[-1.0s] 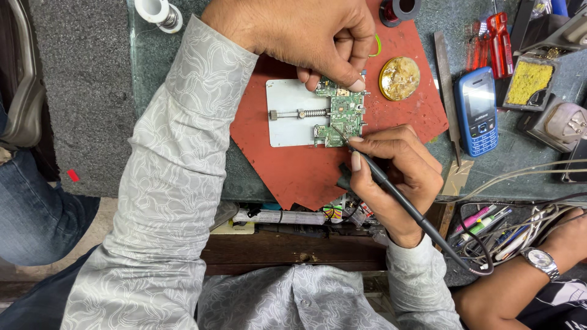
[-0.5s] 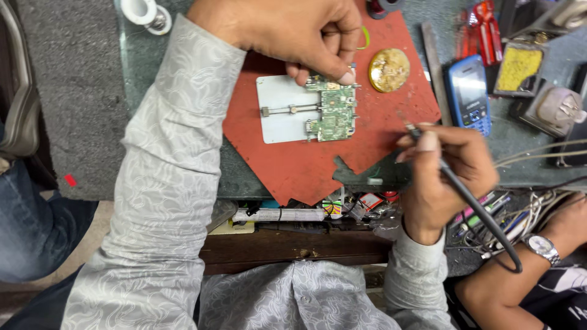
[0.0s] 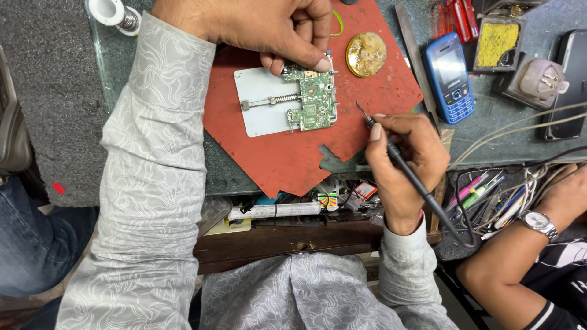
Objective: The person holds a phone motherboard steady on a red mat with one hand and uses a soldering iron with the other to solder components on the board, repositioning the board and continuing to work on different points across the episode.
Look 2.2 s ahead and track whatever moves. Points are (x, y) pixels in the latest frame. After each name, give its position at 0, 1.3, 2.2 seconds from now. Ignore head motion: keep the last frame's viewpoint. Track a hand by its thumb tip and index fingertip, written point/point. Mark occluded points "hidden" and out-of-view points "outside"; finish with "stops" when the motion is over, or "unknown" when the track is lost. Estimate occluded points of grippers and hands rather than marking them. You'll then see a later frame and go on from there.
black soldering iron: (410, 174) (376, 201) (414, 185)
right hand: (377, 127)/(382, 122) (359, 156)/(359, 141) (376, 133)/(384, 123)

